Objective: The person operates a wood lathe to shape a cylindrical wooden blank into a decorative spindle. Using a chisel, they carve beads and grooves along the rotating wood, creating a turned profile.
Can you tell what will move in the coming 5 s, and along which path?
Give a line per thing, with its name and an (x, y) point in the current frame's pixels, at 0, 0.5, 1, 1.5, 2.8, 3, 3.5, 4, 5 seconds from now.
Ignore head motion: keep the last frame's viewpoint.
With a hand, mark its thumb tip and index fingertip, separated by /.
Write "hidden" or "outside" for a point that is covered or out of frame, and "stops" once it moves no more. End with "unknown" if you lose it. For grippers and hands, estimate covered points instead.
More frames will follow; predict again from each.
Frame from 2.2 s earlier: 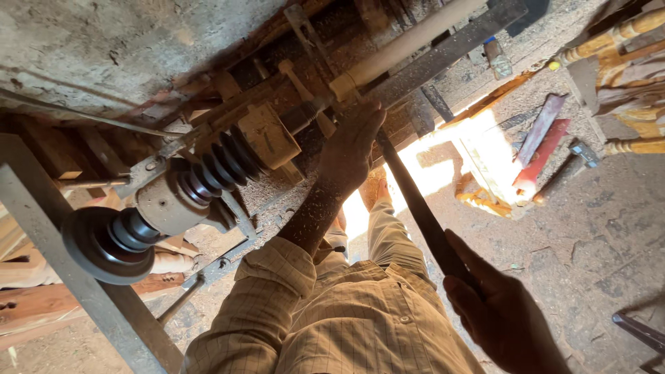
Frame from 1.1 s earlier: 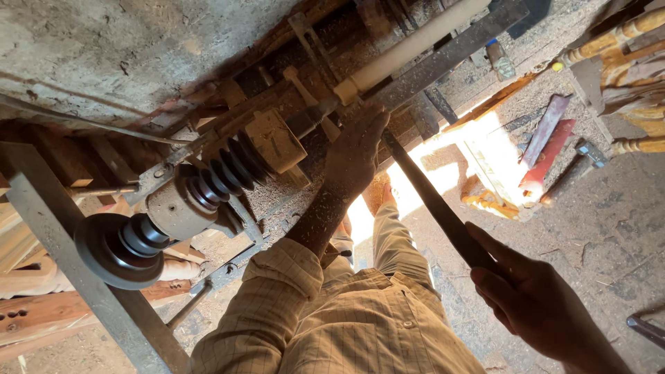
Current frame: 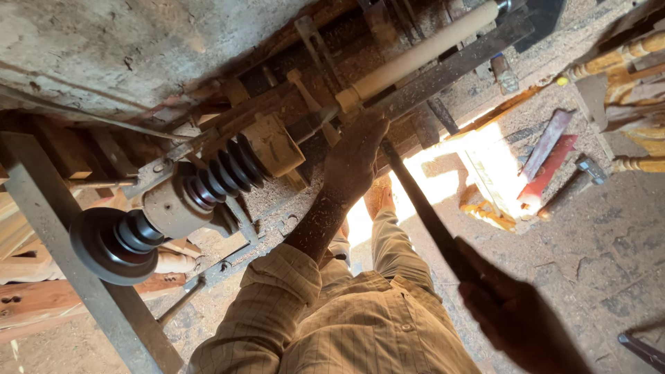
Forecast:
long dark turning chisel: (425, 210) (411, 209) (410, 211) (457, 198) (453, 190) (454, 189) (439, 195) (463, 184) (470, 178)
left hand: (372, 136)/(385, 119) (369, 143)/(383, 116) (366, 134)/(385, 114) (401, 133)/(409, 111) (393, 124)/(401, 106) (393, 123)/(401, 107) (386, 125)/(400, 107) (405, 125)/(413, 106) (398, 120)/(413, 100)
right hand: (461, 289)/(465, 249) (433, 291)/(444, 249) (430, 286)/(440, 244) (496, 270)/(494, 226) (503, 264)/(492, 222) (505, 259)/(497, 219) (480, 273)/(478, 230) (513, 269)/(505, 221) (524, 251)/(514, 210)

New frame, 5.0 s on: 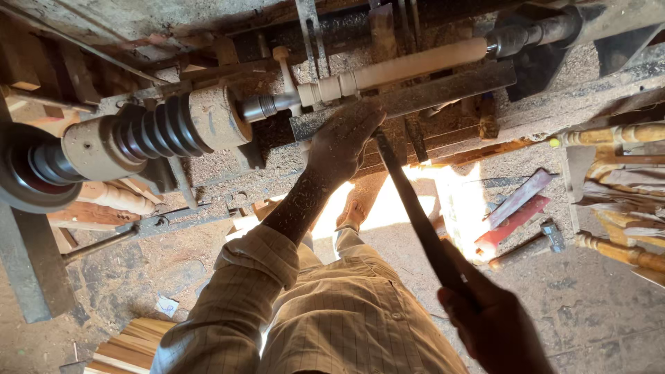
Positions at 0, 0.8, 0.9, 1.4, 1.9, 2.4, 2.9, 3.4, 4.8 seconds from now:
long dark turning chisel: (414, 208) (414, 210) (415, 208) (400, 210) (405, 209) (449, 188) (442, 187) (458, 174) (421, 197)
left hand: (368, 129)/(385, 114) (373, 129)/(386, 114) (371, 129)/(386, 114) (364, 129)/(383, 114) (371, 127)/(383, 113) (391, 126)/(392, 107) (388, 131)/(390, 110) (387, 120)/(388, 100) (370, 131)/(381, 111)
right hand: (437, 293)/(446, 252) (434, 297)/(446, 253) (437, 296)/(446, 250) (420, 290)/(432, 244) (428, 286)/(438, 239) (497, 253)/(495, 216) (495, 263)/(486, 227) (515, 232)/(504, 200) (453, 274)/(455, 235)

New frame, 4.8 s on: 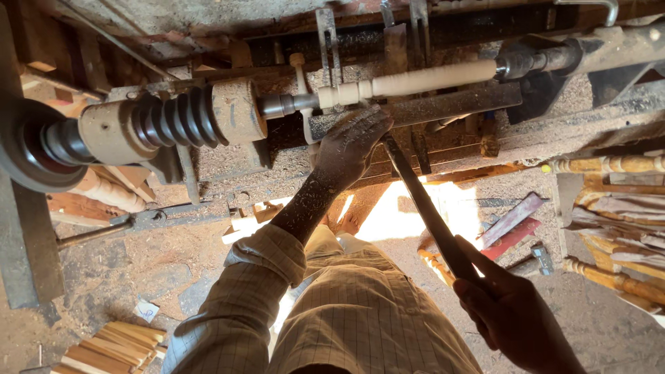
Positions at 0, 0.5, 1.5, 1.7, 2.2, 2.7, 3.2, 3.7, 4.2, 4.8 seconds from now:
long dark turning chisel: (426, 206) (428, 206) (389, 219) (386, 217) (389, 213) (445, 213) (460, 193) (467, 200) (471, 210) (539, 184)
left hand: (379, 141)/(392, 122) (382, 140)/(391, 123) (365, 140)/(391, 127) (363, 142)/(390, 125) (365, 139)/(392, 123) (406, 153)/(413, 129) (400, 135)/(401, 113) (418, 152)/(420, 122) (423, 166)/(428, 134) (301, 137)/(286, 121)
right hand: (455, 282)/(456, 245) (458, 281)/(459, 245) (387, 305)/(409, 261) (384, 304)/(405, 262) (388, 298)/(409, 256) (471, 293)/(481, 258) (502, 250)/(502, 214) (508, 269)/(511, 235) (512, 296)/(518, 262) (564, 290)/(575, 256)

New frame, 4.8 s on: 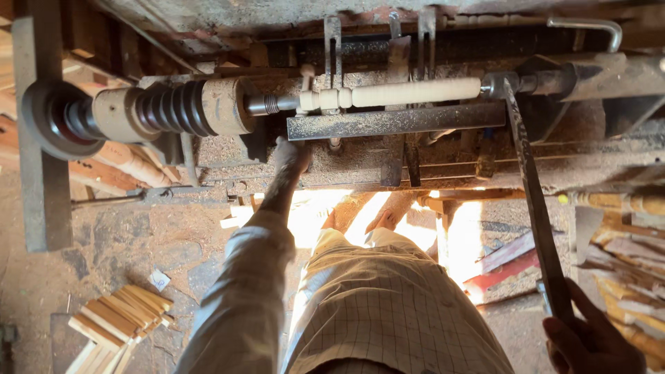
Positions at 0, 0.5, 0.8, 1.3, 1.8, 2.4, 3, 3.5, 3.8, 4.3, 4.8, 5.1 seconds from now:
long dark turning chisel: (537, 213) (555, 201) (545, 231) (500, 259) (464, 244) (456, 241) (447, 236) (455, 227) stops
finished wooden sample spindle: (302, 119) (378, 173) (409, 109) (403, 106) (400, 107) stops
left hand: (304, 137)/(292, 121) (322, 201)/(320, 180) (389, 126)/(406, 91) (386, 130)/(398, 96) (391, 129)/(396, 96) (383, 130)/(393, 99) (381, 131)/(391, 100) (387, 129)/(397, 98) (388, 133)/(398, 99) stops
right hand: (546, 327)/(565, 294) (560, 316)/(579, 280) (537, 338)/(557, 303) (505, 359)/(526, 328) (480, 353)/(500, 317) (466, 347)/(494, 315) (452, 333)/(480, 304) (460, 325)/(484, 293) stops

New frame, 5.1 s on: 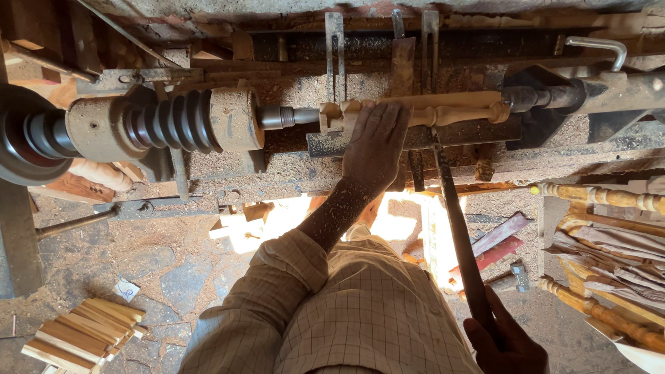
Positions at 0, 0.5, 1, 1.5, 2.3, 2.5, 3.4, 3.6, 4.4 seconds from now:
long dark turning chisel: (459, 231) (450, 236) (461, 239) (442, 244) (436, 235) (441, 232) (426, 241) (424, 237) (439, 232)
finished wooden sample spindle: (415, 115) (421, 148) (295, 151) (288, 141) stops
left hand: (393, 141)/(405, 106) (346, 175)/(363, 153) (277, 191)/(283, 158) (381, 194)/(399, 178) (413, 161)/(438, 149) (413, 156)/(440, 148) (409, 153)/(438, 148) (411, 151)/(437, 145) (411, 152)/(433, 143)
right hand: (472, 325)/(489, 293) (459, 319)/(479, 290) (474, 332)/(491, 304) (456, 322)/(465, 296) (448, 326)/(461, 293) (460, 322)/(469, 294) (428, 319)/(442, 294) (424, 315)/(440, 294) (454, 309)/(463, 283)

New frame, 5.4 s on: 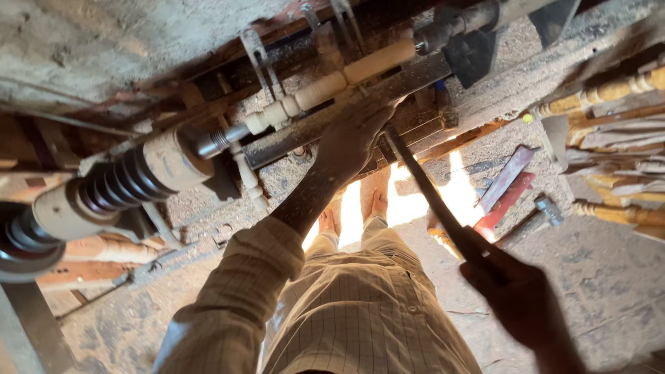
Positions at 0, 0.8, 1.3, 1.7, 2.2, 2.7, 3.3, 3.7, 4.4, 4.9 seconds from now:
long dark turning chisel: (432, 197) (454, 162) (431, 186) (402, 199) (390, 207) (384, 210) (383, 211) (381, 210) (422, 195) (464, 140)
left hand: (382, 129)/(391, 111) (384, 117)/(384, 101) (377, 127)/(382, 108) (356, 132)/(371, 110) (358, 132)/(372, 114) (354, 136)/(370, 111) (363, 130)/(373, 113) (370, 136)/(373, 114) (369, 129)/(377, 116) (372, 121)/(366, 110)
right hand: (462, 262)/(469, 227) (516, 218)/(509, 187) (478, 254)/(475, 214) (429, 282)/(441, 238) (410, 294)/(425, 254) (393, 293)/(416, 253) (389, 297)/(412, 255) (387, 295)/(411, 254) (470, 283)/(479, 240) (534, 187)/(522, 165)

